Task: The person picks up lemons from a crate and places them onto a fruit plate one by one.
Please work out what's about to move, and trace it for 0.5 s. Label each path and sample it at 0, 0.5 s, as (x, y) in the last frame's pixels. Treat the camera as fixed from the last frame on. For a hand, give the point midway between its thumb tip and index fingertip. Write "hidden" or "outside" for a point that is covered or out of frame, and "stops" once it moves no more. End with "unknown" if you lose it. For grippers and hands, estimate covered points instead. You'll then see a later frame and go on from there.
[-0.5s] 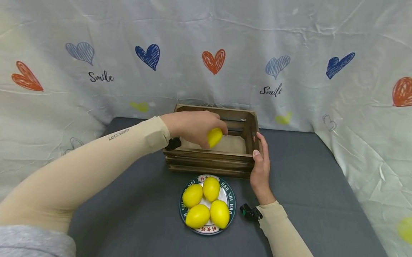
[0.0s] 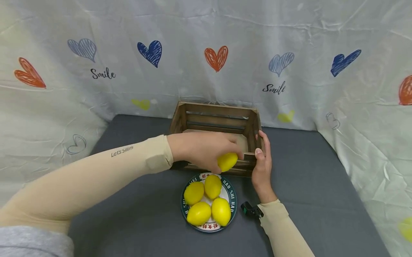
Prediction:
yellow lemon: (227, 161) (229, 182)
left hand: (229, 167) (231, 188)

